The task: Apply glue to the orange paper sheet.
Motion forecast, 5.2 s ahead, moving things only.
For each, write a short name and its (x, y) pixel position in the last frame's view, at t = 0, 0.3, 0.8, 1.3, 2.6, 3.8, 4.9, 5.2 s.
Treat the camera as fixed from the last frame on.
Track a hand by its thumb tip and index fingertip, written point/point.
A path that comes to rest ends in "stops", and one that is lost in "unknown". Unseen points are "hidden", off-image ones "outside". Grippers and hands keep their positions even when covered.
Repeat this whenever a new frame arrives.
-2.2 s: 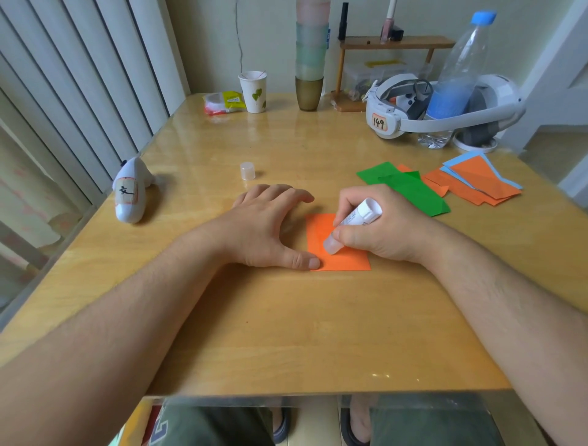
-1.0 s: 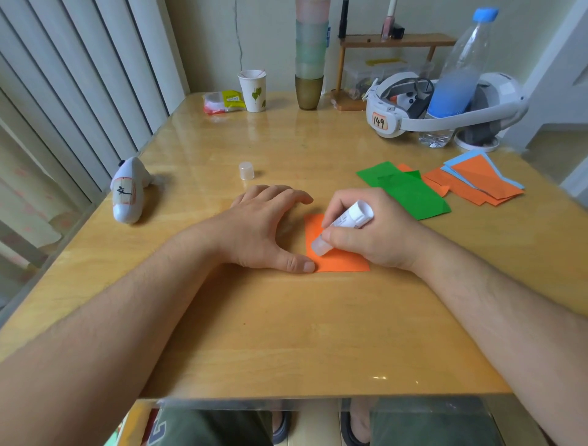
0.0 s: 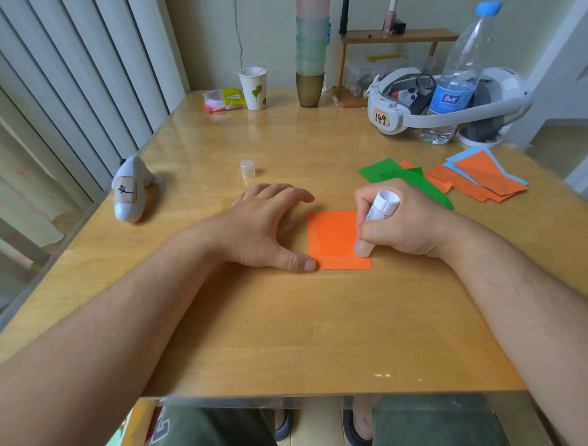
white glue stick: (376, 222) (390, 185) (367, 208) (346, 229) (356, 227) (349, 233) (346, 236) (361, 235)
right hand: (360, 236)/(366, 230) (370, 178)/(379, 189) (343, 194)/(353, 207) (320, 221)/(345, 230) (332, 214)/(355, 230) (323, 226)/(347, 235) (322, 227)/(342, 235) (340, 232)/(360, 238)

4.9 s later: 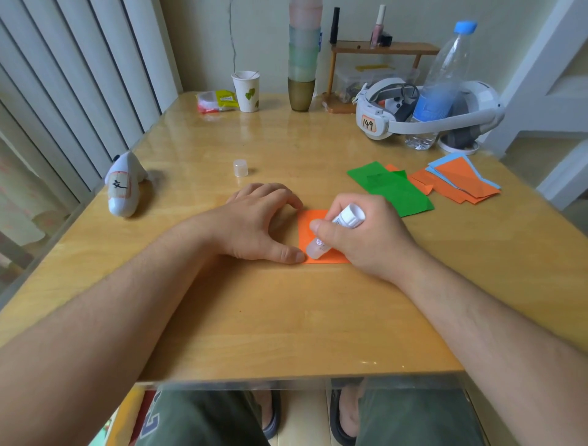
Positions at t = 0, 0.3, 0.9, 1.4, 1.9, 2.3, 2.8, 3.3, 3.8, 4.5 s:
white glue stick: (335, 231) (349, 231) (376, 220) (338, 235) (375, 232) (388, 199) (336, 180) (318, 217) (311, 196) (311, 202)
left hand: (302, 257)/(300, 208) (302, 259)/(301, 208) (299, 256)/(301, 208) (301, 237)/(297, 205) (302, 253)/(299, 205) (302, 253)/(300, 204) (302, 253)/(295, 201) (303, 253)/(296, 204) (302, 253)/(288, 198) (302, 252)/(289, 202)
right hand: (313, 222)/(332, 230) (329, 228)/(348, 233) (355, 209)/(377, 220) (311, 231)/(327, 233) (349, 232)/(368, 235) (368, 191)/(376, 194) (312, 159)/(334, 183) (296, 211)/(317, 217) (289, 188)/(310, 195) (291, 194)/(311, 202)

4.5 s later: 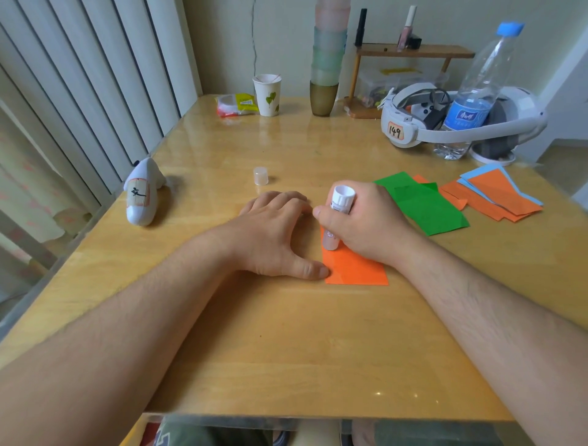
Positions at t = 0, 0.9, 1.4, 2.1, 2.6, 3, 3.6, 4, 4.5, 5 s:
white glue stick: (336, 217) (339, 199) (330, 219) (335, 212) (339, 240) (356, 219) (344, 253) (357, 241) (344, 244) (346, 246)
left hand: (327, 273)/(311, 214) (327, 274)/(305, 217) (325, 275)/(307, 217) (327, 273)/(307, 218) (313, 279)/(307, 216) (323, 271)/(307, 218) (315, 264)/(305, 216) (327, 275)/(307, 220) (303, 252)/(306, 218) (299, 243)/(304, 219)
right hand: (315, 208)/(336, 217) (317, 186)/(340, 204) (308, 211)/(331, 224) (313, 205)/(330, 215) (315, 237)/(331, 244) (332, 207)/(348, 223) (318, 256)/(334, 260) (332, 233)/(353, 241) (319, 236)/(336, 244) (322, 240)/(341, 249)

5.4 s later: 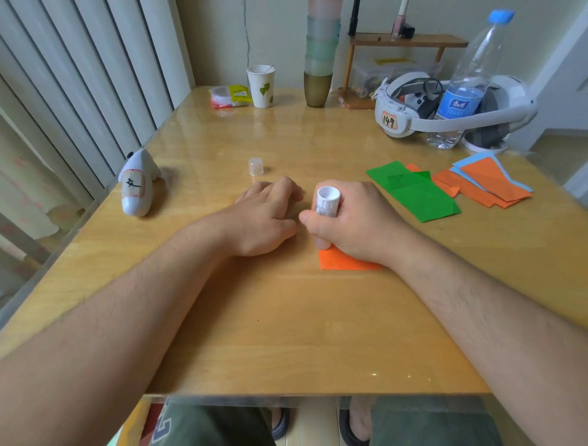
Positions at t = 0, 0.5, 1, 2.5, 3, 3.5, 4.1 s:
white glue stick: (325, 217) (337, 232) (343, 234) (341, 231) (361, 232) (349, 235) (374, 229)
left hand: (294, 227)/(298, 205) (293, 222)/(302, 194) stops
right hand: (303, 212)/(324, 218) (312, 229)/(333, 235) (317, 231)/(336, 237) (317, 227)/(335, 232) (337, 225)/(360, 227) (326, 236)/(345, 238) (350, 232)/(363, 234)

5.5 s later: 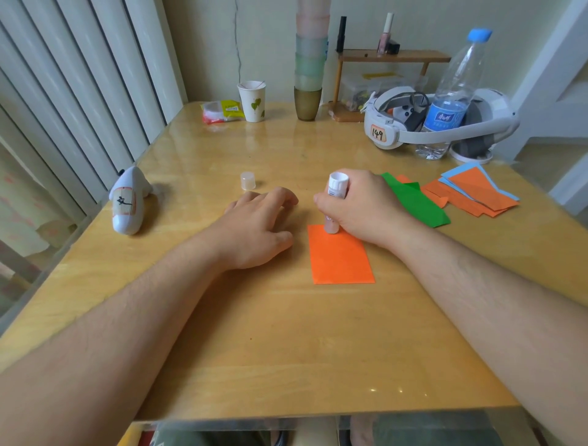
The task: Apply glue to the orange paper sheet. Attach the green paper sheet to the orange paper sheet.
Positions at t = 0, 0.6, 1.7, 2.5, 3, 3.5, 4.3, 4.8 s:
white glue stick: (334, 202) (314, 199) (277, 179) (253, 187) (247, 179) stops
translucent glue stick cap: (247, 180) (247, 180) (277, 151) (250, 162) stops
green paper sheet: (420, 203) (420, 203) (420, 203) (419, 203) (418, 203) (391, 178) (366, 183) (349, 173)
left hand: (287, 232)/(294, 203) (285, 232)/(286, 200) (281, 169)/(280, 167) (270, 193)/(234, 173) (303, 211)/(304, 193) (328, 209)/(336, 182) (335, 205)/(334, 195) (322, 199)/(327, 198)
right hand: (320, 195)/(336, 202) (296, 196)/(320, 200) (295, 183)/(289, 172) (358, 170)/(353, 160) (399, 210)/(425, 180) (358, 185)/(383, 154) (399, 217)/(358, 193) (360, 205)/(352, 175)

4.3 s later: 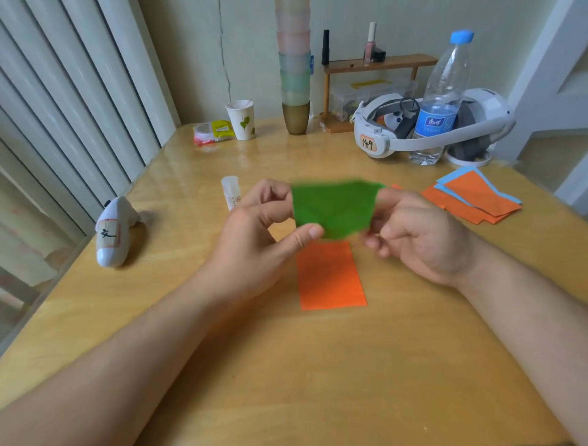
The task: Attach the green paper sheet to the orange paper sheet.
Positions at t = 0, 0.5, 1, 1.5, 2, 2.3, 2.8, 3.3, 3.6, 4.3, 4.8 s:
green paper sheet: (334, 209) (319, 197) (320, 221) (330, 248) (325, 264) (326, 266) stops
left hand: (316, 226)/(317, 214) (305, 219)/(311, 217) (309, 237)/(299, 220) (309, 259)/(308, 242) (316, 280)/(322, 242) (316, 288)/(320, 239) (312, 289)/(316, 240) (314, 291)/(318, 237) (314, 292)/(318, 238) (322, 295)/(319, 237) (320, 299)/(318, 234)
right hand: (383, 236)/(338, 213) (341, 225)/(333, 192) (337, 236)/(339, 190) (339, 267)/(333, 246) (339, 282)/(336, 259) (337, 285)/(336, 262) (334, 299)/(334, 257) (337, 300)/(329, 251) (337, 300)/(328, 250) (337, 305)/(324, 245) (336, 306)/(324, 246)

